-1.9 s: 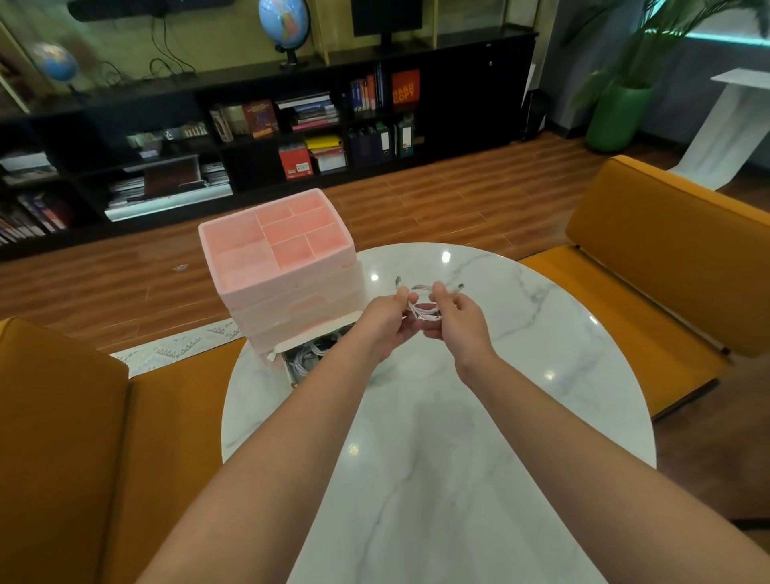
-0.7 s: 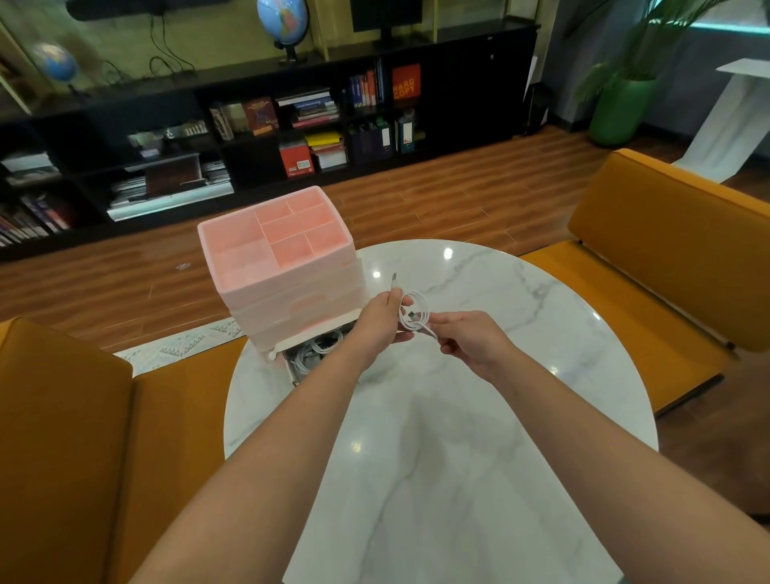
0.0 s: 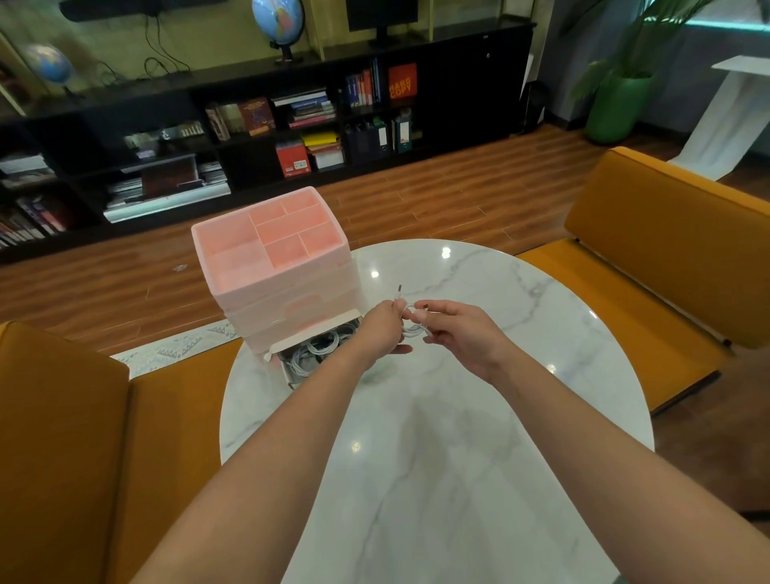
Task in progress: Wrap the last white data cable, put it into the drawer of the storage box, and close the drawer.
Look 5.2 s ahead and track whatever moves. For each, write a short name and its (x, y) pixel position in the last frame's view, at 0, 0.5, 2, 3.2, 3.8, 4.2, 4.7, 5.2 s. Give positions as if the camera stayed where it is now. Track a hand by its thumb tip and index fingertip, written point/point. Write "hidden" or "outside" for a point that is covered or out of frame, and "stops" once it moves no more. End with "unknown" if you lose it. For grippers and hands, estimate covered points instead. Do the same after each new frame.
left hand: (398, 303)/(409, 315) (385, 306)/(394, 314) (408, 306)/(411, 306) (406, 307)/(402, 303) (407, 293)/(404, 294) (410, 301)/(407, 298) (413, 299)/(414, 297) (409, 310)/(415, 298)
right hand: (416, 314)/(410, 312) (447, 295)/(440, 301) (422, 316)/(415, 319) (408, 313)/(415, 307) (432, 297)/(443, 300) (434, 305)/(429, 308) (422, 317)/(417, 318) (416, 318)/(406, 320)

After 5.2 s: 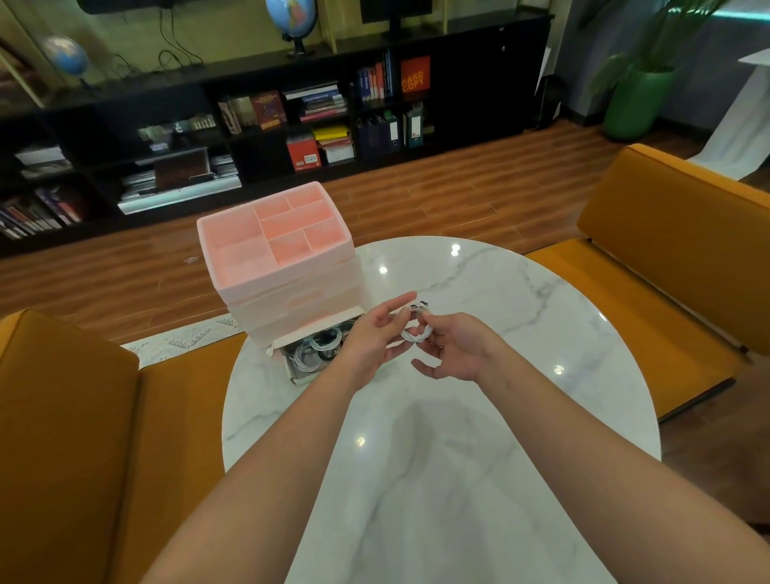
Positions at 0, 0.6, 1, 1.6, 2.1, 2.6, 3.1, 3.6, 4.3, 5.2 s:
coiled white data cable: (416, 324) (394, 341) (364, 357) (324, 353) (313, 347) (313, 345) (315, 342) (317, 346) (317, 346) hidden
left hand: (410, 309)/(417, 296) (396, 316)/(395, 316) (367, 330)/(367, 335) (318, 352)/(310, 351) (309, 348)/(300, 351) (307, 344)/(301, 349) (305, 352)/(301, 350) (287, 354)/(270, 347) (280, 358)/(281, 339) (301, 367)/(306, 341)
right hand: (417, 318)/(407, 319) (401, 336)/(401, 322) (370, 349)/(374, 341) (334, 363)/(342, 347) (324, 345)/(330, 342) (324, 342)/(326, 340) (335, 337)/(335, 333) (368, 325)/(376, 318) (367, 329)/(360, 313) (366, 341)/(362, 331)

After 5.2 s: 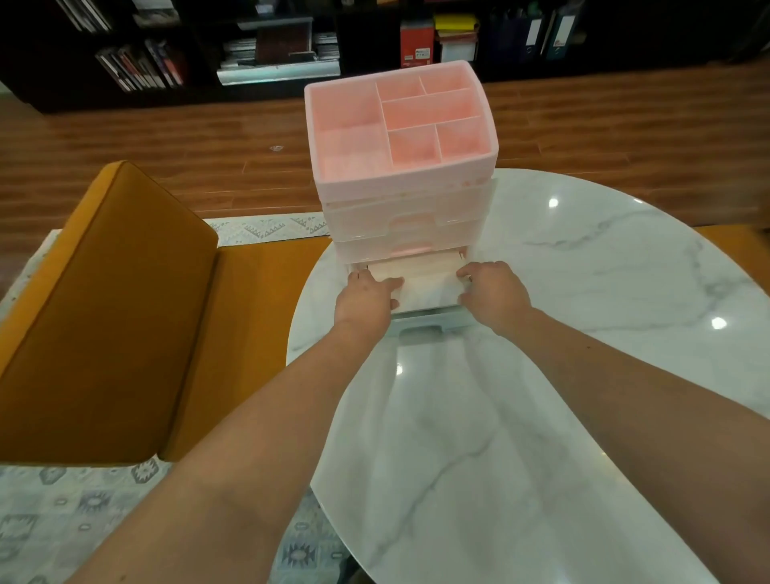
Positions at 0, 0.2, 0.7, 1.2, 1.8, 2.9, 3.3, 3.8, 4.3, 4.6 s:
left hand: (385, 298)/(396, 269) (386, 299)/(396, 272) (379, 302)/(387, 273) (393, 309)/(393, 275) (370, 301)/(391, 275) (370, 313)/(389, 280) (372, 315)/(386, 281) (372, 316)/(388, 281) (365, 301)/(374, 272) (366, 306)/(373, 275)
right hand: (469, 290)/(465, 275) (470, 291)/(459, 280) (478, 282)/(458, 272) (464, 293)/(458, 278) (475, 296)/(473, 284) (477, 291)/(488, 295) stops

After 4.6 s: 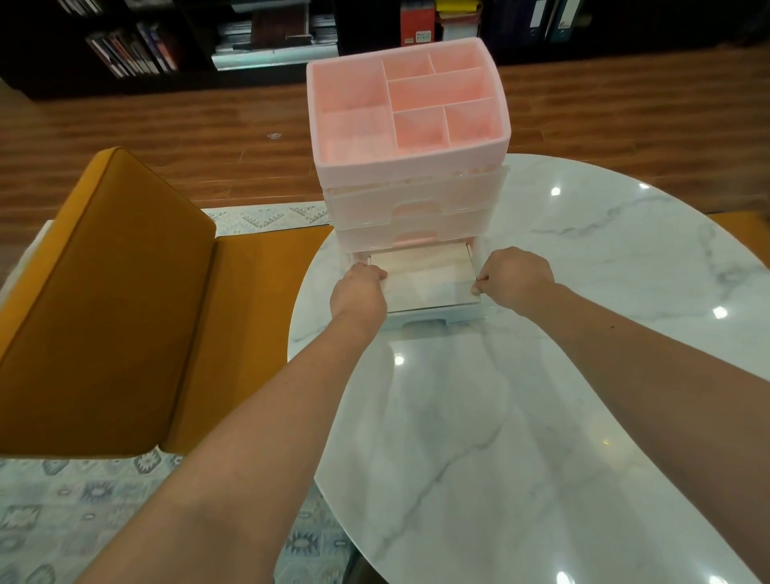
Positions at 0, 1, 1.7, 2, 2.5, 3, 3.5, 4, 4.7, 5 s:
left hand: (370, 296)/(376, 264) (369, 292)/(367, 274) (366, 299)/(364, 282) (364, 302)/(365, 274) (377, 304)/(386, 263) (396, 297)/(386, 268) (407, 299)/(401, 263) (394, 299)/(401, 262) (378, 302)/(401, 260) (381, 299)/(401, 260)
right hand: (479, 285)/(491, 288) (481, 281)/(491, 286) (479, 288)/(491, 289) (478, 291)/(488, 290) (482, 287)/(490, 288) (476, 288)/(471, 256) (461, 293)/(461, 270) (478, 290)/(461, 272) (482, 294)/(465, 279) (485, 291)/(464, 279)

